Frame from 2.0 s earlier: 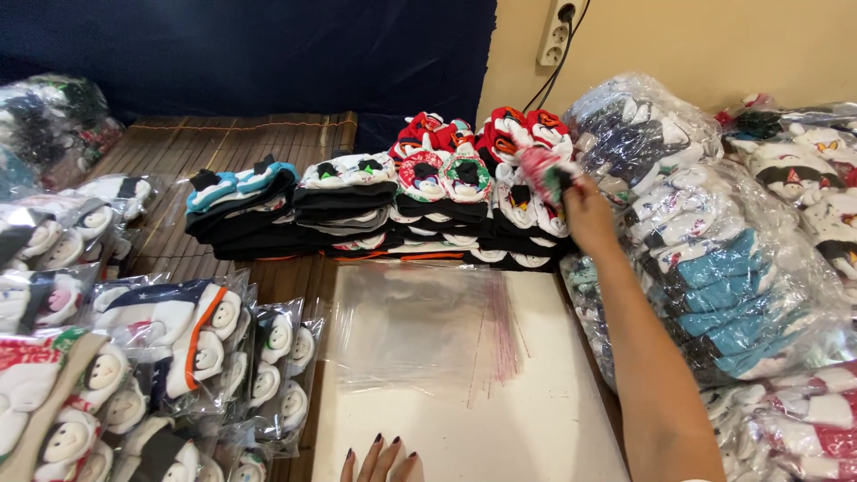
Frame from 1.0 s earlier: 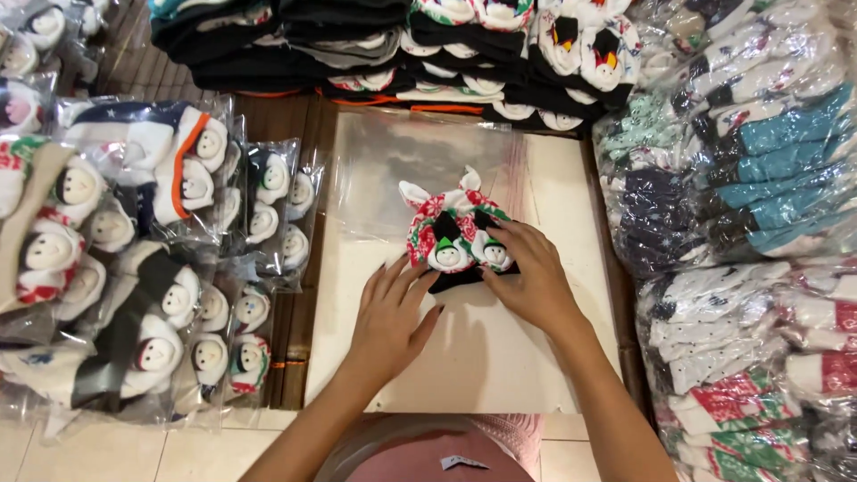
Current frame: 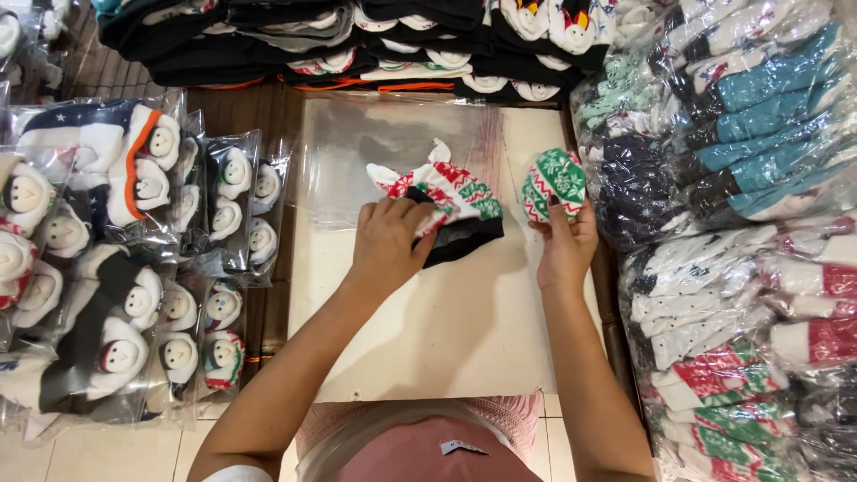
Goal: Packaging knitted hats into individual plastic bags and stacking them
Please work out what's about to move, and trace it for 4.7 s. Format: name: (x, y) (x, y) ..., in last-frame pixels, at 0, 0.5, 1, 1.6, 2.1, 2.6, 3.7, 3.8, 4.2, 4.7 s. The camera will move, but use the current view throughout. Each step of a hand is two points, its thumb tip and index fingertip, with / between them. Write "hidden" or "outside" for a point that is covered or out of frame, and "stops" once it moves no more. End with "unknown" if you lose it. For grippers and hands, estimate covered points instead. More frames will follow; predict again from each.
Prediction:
red, green and white knitted hat with ears: (449, 210) (441, 188) (440, 190) (431, 197) (425, 198) (424, 188) (429, 185) (430, 186) (416, 195) (421, 200)
green patterned snowman bootie: (554, 186) (442, 233) (458, 229) (460, 233) (459, 234) hidden (469, 238) (469, 238) (469, 238) (449, 249)
red and green patterned snowman bootie: (423, 217) (406, 195) (410, 204) (414, 215) (408, 215) (402, 216) hidden hidden (398, 259) (414, 261)
left hand: (432, 235)/(434, 208) (420, 206)/(421, 176) (432, 243)/(426, 189) (404, 254)/(404, 188) (394, 252)/(395, 188) (396, 253)/(391, 190) (419, 214)/(409, 211) (419, 217)/(411, 214) (392, 243)/(389, 227) (399, 257)/(406, 240)
right hand: (554, 200)/(568, 190) (443, 250)/(430, 245) (468, 232)/(466, 222) (476, 230)/(473, 227) (484, 235)/(475, 229) (412, 239)/(405, 214) (417, 248)/(418, 231) (413, 252)/(411, 235) (412, 265)/(395, 249) (475, 248)/(477, 219)

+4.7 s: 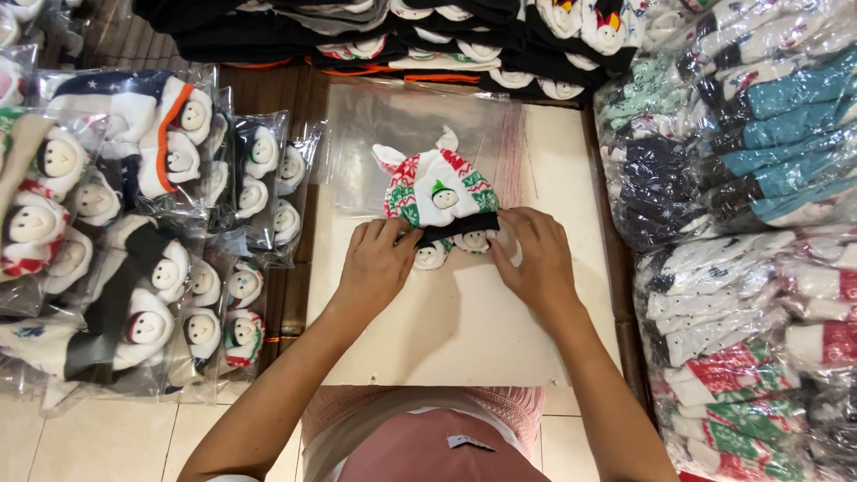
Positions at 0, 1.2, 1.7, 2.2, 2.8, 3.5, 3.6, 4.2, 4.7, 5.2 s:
red, green and white knitted hat with ears: (439, 194) (443, 231) (443, 233) (445, 237) (446, 236) (446, 233) (446, 234) (446, 235) (442, 235) (439, 239)
green patterned snowman bootie: (474, 241) (464, 279) (463, 282) (468, 288) (465, 288) hidden hidden hidden (474, 283) (474, 283)
red and green patterned snowman bootie: (428, 254) (422, 276) (419, 273) (420, 277) (422, 277) (419, 280) (420, 280) (418, 284) (427, 289) (434, 281)
left hand: (414, 250)/(421, 234) (415, 296)/(419, 273) (399, 297)/(405, 270) (402, 301)/(408, 273) (396, 297)/(407, 270) (389, 297)/(405, 268) (390, 297)/(406, 268) (392, 297)/(405, 268) (415, 297)/(425, 274) (439, 295)/(446, 267)
right hand: (491, 244)/(495, 215) (471, 300)/(486, 277) (470, 298)/(468, 291) (484, 307)/(481, 305) (467, 309)/(467, 303) (439, 297)/(435, 296) (440, 298)/(435, 297) (434, 303)/(429, 299) (489, 249)/(488, 233) (444, 215)/(442, 202)

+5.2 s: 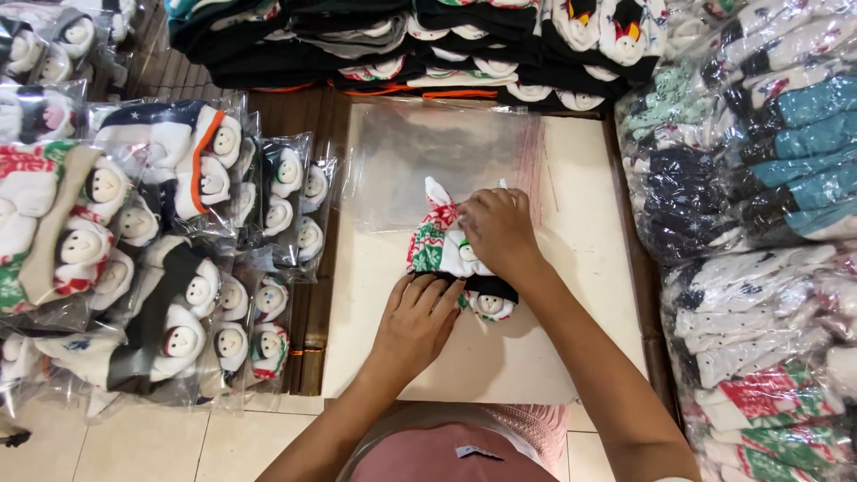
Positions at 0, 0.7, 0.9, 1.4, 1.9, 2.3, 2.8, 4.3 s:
red, green and white knitted hat with ears: (458, 249) (473, 234) (475, 228) (455, 236) (457, 240) (449, 231) (546, 211) (597, 210)
green patterned snowman bootie: (491, 305) (491, 305) (491, 305) (491, 305) (485, 292) (468, 289) (566, 266) (616, 275)
red and green patterned snowman bootie: (450, 299) (460, 289) (463, 286) (463, 286) (448, 285) (452, 285) (552, 271) (602, 281)
clear plastic bag: hidden hidden hidden hidden hidden hidden (434, 193) (451, 222)
left hand: (458, 307)/(465, 279) (474, 262)/(480, 227) (474, 253)/(469, 214) (423, 258)/(397, 237) (434, 263)/(406, 235) (442, 256)/(415, 205) (476, 232)/(461, 188) (442, 296)/(445, 277)
right hand: (463, 224)/(461, 211) (514, 211)/(519, 177) (483, 235)/(488, 194) (497, 238)/(523, 238) (475, 260)/(506, 241) (452, 288)/(455, 239) (548, 252)/(565, 231) (583, 256)/(608, 237)

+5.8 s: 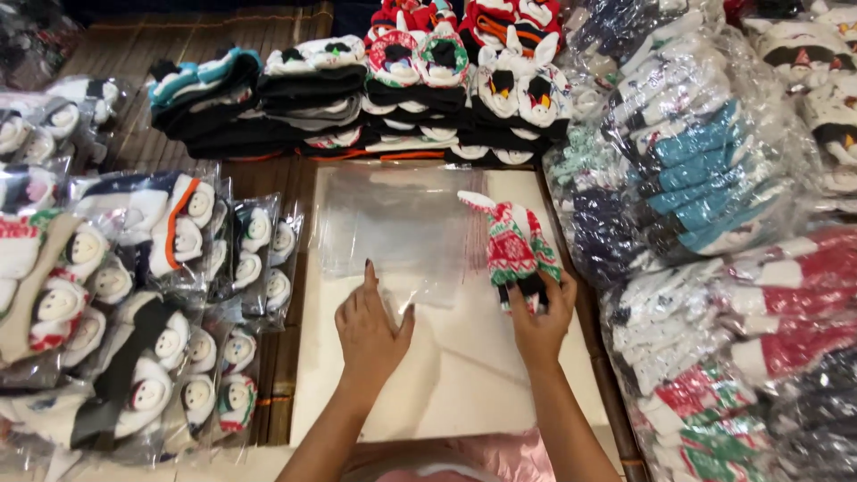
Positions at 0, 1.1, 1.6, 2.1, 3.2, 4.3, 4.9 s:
red, green and white knitted hat with ears: (518, 250) (450, 359) (472, 319) (457, 328) (476, 280) (405, 303) (409, 305)
clear plastic bag: (402, 261) (413, 283) (392, 281) (407, 280) (464, 265) (411, 313) (409, 315)
left hand: (409, 311)/(369, 263) (389, 313)/(393, 279) (385, 303)/(396, 276) (412, 314)/(413, 278) (469, 362)/(464, 297) (366, 332)/(373, 312) (375, 341)/(375, 311)
right hand: (508, 287)/(531, 274) (477, 394)/(471, 357) (488, 366)/(489, 331) (468, 369)/(468, 335) (508, 320)/(490, 302) (401, 367)/(392, 323) (456, 383)/(499, 328)

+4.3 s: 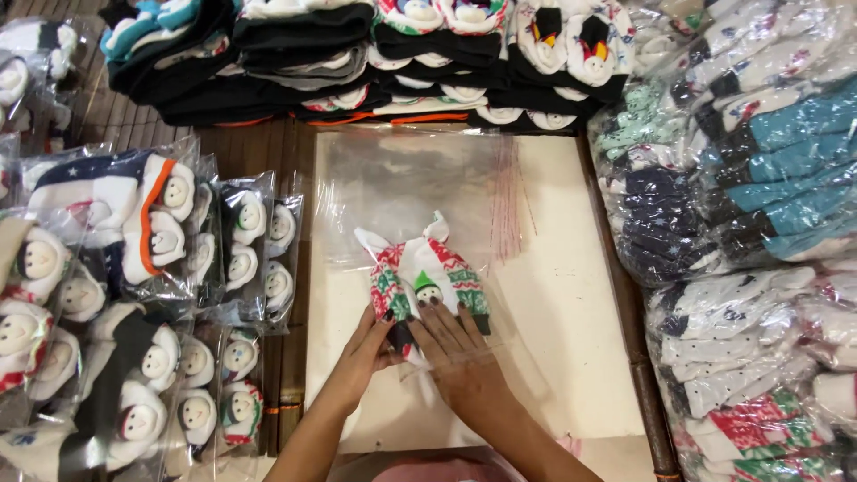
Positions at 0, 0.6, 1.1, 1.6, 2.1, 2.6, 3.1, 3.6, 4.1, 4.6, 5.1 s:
red, green and white knitted hat with ears: (427, 288) (431, 288) (439, 290) (440, 287) (446, 183) (452, 249) (447, 249) (449, 248) (446, 253) (450, 254) (450, 237)
green patterned snowman bootie: hidden (468, 353) (467, 350) (468, 348) (476, 189) (475, 307) (475, 307) (475, 307) (475, 307) (477, 311) (476, 284)
red and green patterned snowman bootie: hidden (415, 353) (415, 352) (413, 350) (412, 187) (425, 307) (425, 307) (425, 307) (425, 307) (426, 312) (422, 283)
clear plastic bag: (435, 301) (433, 302) (441, 295) (441, 291) (445, 190) (458, 297) (453, 297) (453, 294) (455, 299) (453, 295) (453, 267)
left hand: (386, 325)/(392, 298) (397, 335)/(395, 298) (400, 383)/(371, 309) (384, 362)/(381, 328) (358, 185)/(367, 161) (391, 409)/(396, 369) (448, 268)/(440, 223) (450, 270)/(439, 226) (391, 287)/(379, 255) (398, 340)/(399, 330) (378, 299)/(379, 292)
right hand: (427, 365)/(416, 319) (488, 386)/(537, 326) (501, 364)/(510, 325) (504, 370)/(506, 335) (549, 175)/(536, 163) (540, 409)/(540, 347) (457, 264)/(468, 214) (450, 263)/(465, 219) (528, 270)/(538, 238) (527, 321)/(525, 313) (541, 291)/(536, 285)

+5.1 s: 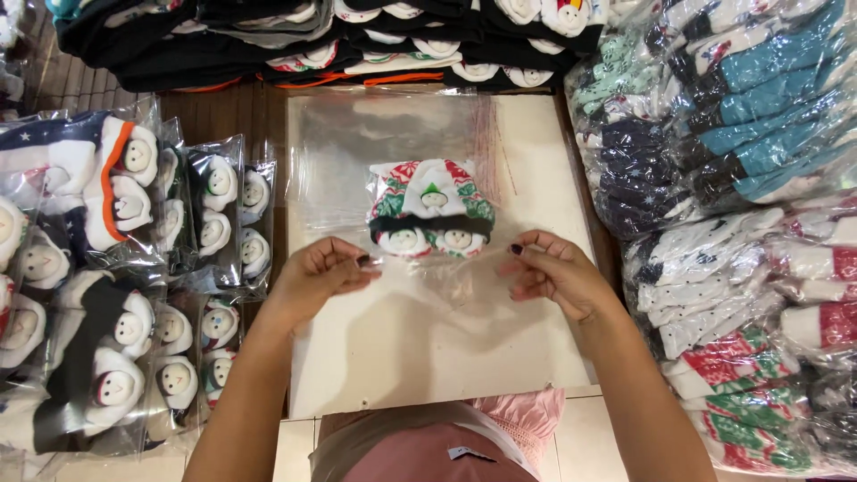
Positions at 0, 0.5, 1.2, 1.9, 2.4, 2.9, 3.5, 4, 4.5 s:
red, green and white knitted hat with ears: (431, 198) (432, 216) (431, 184) (430, 219) (431, 223) (436, 250) outside hidden hidden
green patterned snowman bootie: (458, 241) (457, 265) (459, 210) (457, 267) (454, 272) (459, 303) (85, 200) hidden hidden
red and green patterned snowman bootie: (404, 242) (404, 263) (400, 207) (405, 270) (403, 276) (407, 310) (15, 269) hidden hidden
clear plastic bag: (435, 228) (434, 233) (431, 195) (430, 232) (429, 235) (435, 258) outside hidden hidden
left hand: (362, 263)/(363, 256) (362, 289)/(365, 281) (354, 228)/(347, 198) (374, 311)/(369, 280) (372, 278)/(369, 253) (379, 288)/(382, 257) outside unknown
right hand: (522, 250)/(518, 245) (517, 276)/(515, 267) (529, 230)/(522, 226) (517, 279)/(513, 274) (492, 254)/(488, 232) (509, 284)/(509, 262) (496, 281)/(492, 255) (500, 282)/(494, 257) (501, 280)/(495, 264)

